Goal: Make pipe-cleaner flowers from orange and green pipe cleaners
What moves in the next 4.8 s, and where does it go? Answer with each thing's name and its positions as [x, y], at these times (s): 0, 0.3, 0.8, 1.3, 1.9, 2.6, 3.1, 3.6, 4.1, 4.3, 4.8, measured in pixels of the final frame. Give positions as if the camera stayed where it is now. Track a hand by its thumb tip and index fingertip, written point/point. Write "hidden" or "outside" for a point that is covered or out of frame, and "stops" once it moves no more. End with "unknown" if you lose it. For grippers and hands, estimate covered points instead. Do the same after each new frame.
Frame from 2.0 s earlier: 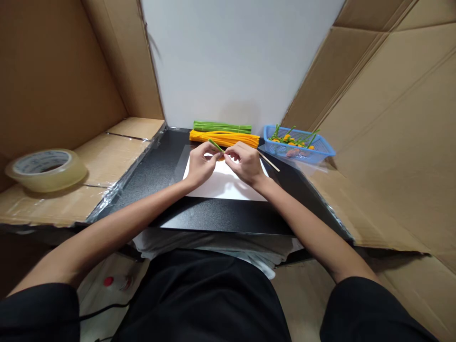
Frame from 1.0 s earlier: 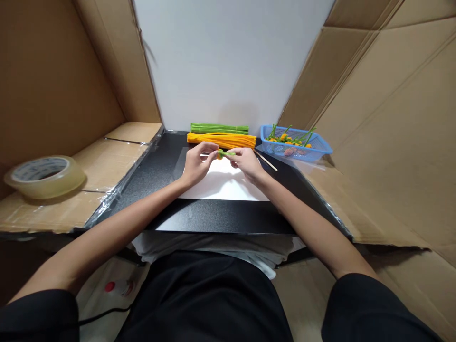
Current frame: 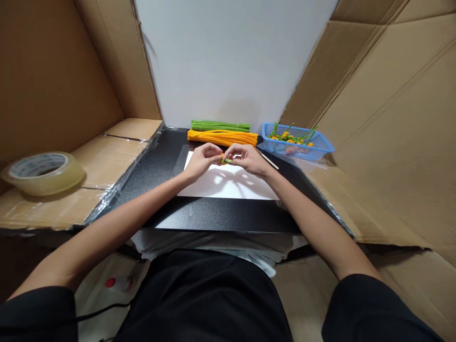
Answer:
right hand: [225, 162]/[225, 159] [225, 159]/[226, 158] [222, 161]/[224, 155] [222, 162]/[228, 157] [220, 157]/[226, 154] [223, 154]/[225, 152] [218, 152]/[224, 151] [223, 152]/[224, 155] [224, 158]/[226, 159] stops

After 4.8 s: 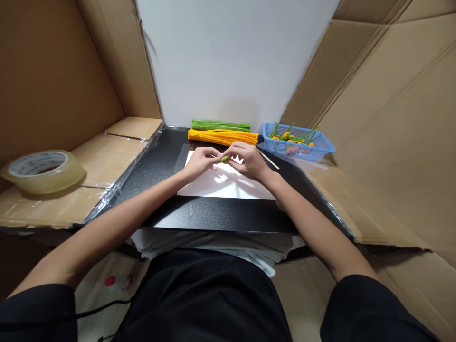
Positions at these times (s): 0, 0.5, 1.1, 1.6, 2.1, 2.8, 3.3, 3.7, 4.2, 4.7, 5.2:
orange pipe-cleaner flower with green stem: [225, 159] [231, 156] [229, 157] [226, 150] [226, 149] [225, 148] [229, 151] [229, 154] [231, 153] [229, 149] [226, 148]
left hand: [228, 159]/[223, 160] [227, 159]/[222, 161] [227, 159]/[221, 162] [229, 153]/[219, 156] [228, 151]/[220, 155] [227, 149]/[219, 152] [225, 150]/[220, 150] [225, 152]/[220, 153] [227, 153]/[221, 154] [225, 153]/[222, 155] [223, 152]/[221, 155]
right hand: [225, 159]/[223, 161] [226, 159]/[228, 158] [223, 159]/[227, 158] [221, 153]/[221, 152] [225, 150]/[222, 148] [220, 149]/[225, 148] [221, 150]/[227, 153] [220, 147]/[226, 156] [220, 154]/[223, 152] [222, 153]/[225, 151] [222, 153]/[227, 149]

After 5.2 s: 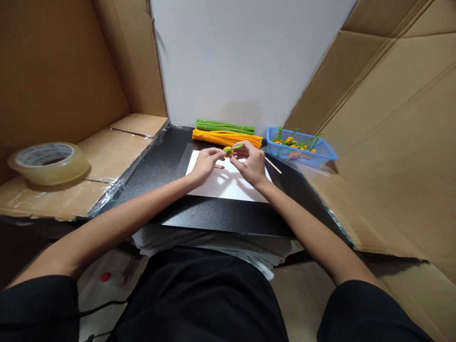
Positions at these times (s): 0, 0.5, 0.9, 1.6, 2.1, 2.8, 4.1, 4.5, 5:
orange pipe-cleaner flower with green stem: [231, 149] [231, 148] [231, 149] [235, 151] [238, 158] [237, 155] [236, 153] [231, 143] [228, 151]
left hand: [228, 153]/[226, 157] [228, 152]/[226, 156] [228, 153]/[227, 157] [229, 153]/[228, 151] [229, 155]/[230, 153] [230, 155]/[227, 154] [230, 151]/[229, 146] [228, 151]/[226, 148] [223, 157]/[225, 157]

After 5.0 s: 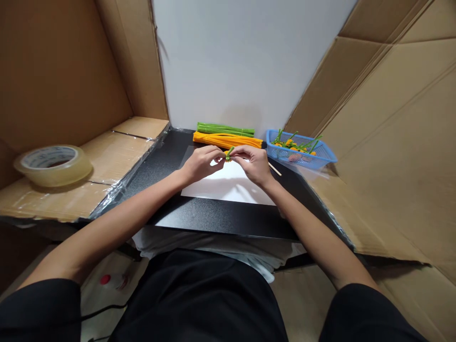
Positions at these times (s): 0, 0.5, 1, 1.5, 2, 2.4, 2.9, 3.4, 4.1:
orange pipe-cleaner flower with green stem: [229, 154] [230, 161] [234, 153] [233, 158] [236, 160] [236, 162] [236, 155] [234, 153] [235, 151]
left hand: [223, 160]/[225, 160] [222, 164]/[226, 165] [230, 162]/[231, 154] [232, 163]/[224, 157] [231, 154]/[225, 152] [230, 155]/[225, 153] [230, 153]/[224, 150] [229, 152]/[223, 152] [232, 156]/[226, 153]

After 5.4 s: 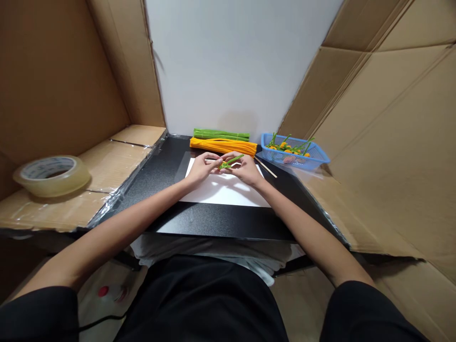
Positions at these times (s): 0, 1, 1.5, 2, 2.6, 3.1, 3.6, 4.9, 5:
orange pipe-cleaner flower with green stem: [229, 163] [217, 163] [217, 163] [279, 125] hidden hidden hidden hidden hidden
left hand: [226, 159]/[219, 159] [218, 165]/[218, 165] [216, 165]/[219, 162] [215, 163]/[211, 152] [201, 149]/[206, 140] [196, 150]/[200, 145] [204, 154]/[205, 143] [198, 150]/[197, 132] [206, 150]/[205, 128]
right hand: [219, 171]/[220, 161] [224, 165]/[221, 165] [225, 165]/[224, 165] [284, 129]/[283, 128] [241, 159]/[236, 155] [229, 153]/[226, 145] [228, 152]/[226, 153] [247, 141]/[245, 148] [241, 142]/[240, 149]

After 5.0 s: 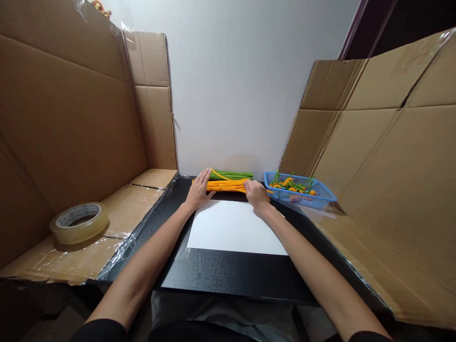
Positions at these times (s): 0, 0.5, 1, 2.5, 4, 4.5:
orange pipe cleaner: hidden hidden [224, 198] [231, 191] [191, 221] [195, 238]
orange pipe cleaner: hidden hidden [226, 198] [236, 190] [262, 229] [246, 245]
left hand: [213, 191]/[212, 171] [221, 189]/[222, 184] [207, 199]/[205, 200] [204, 200]/[202, 204] [216, 181]/[217, 183] [230, 196]/[228, 197]
right hand: [245, 183]/[245, 189] [234, 185]/[236, 191] [237, 198]/[243, 202] [265, 178]/[268, 183] [250, 183]/[249, 183] [229, 195]/[229, 205]

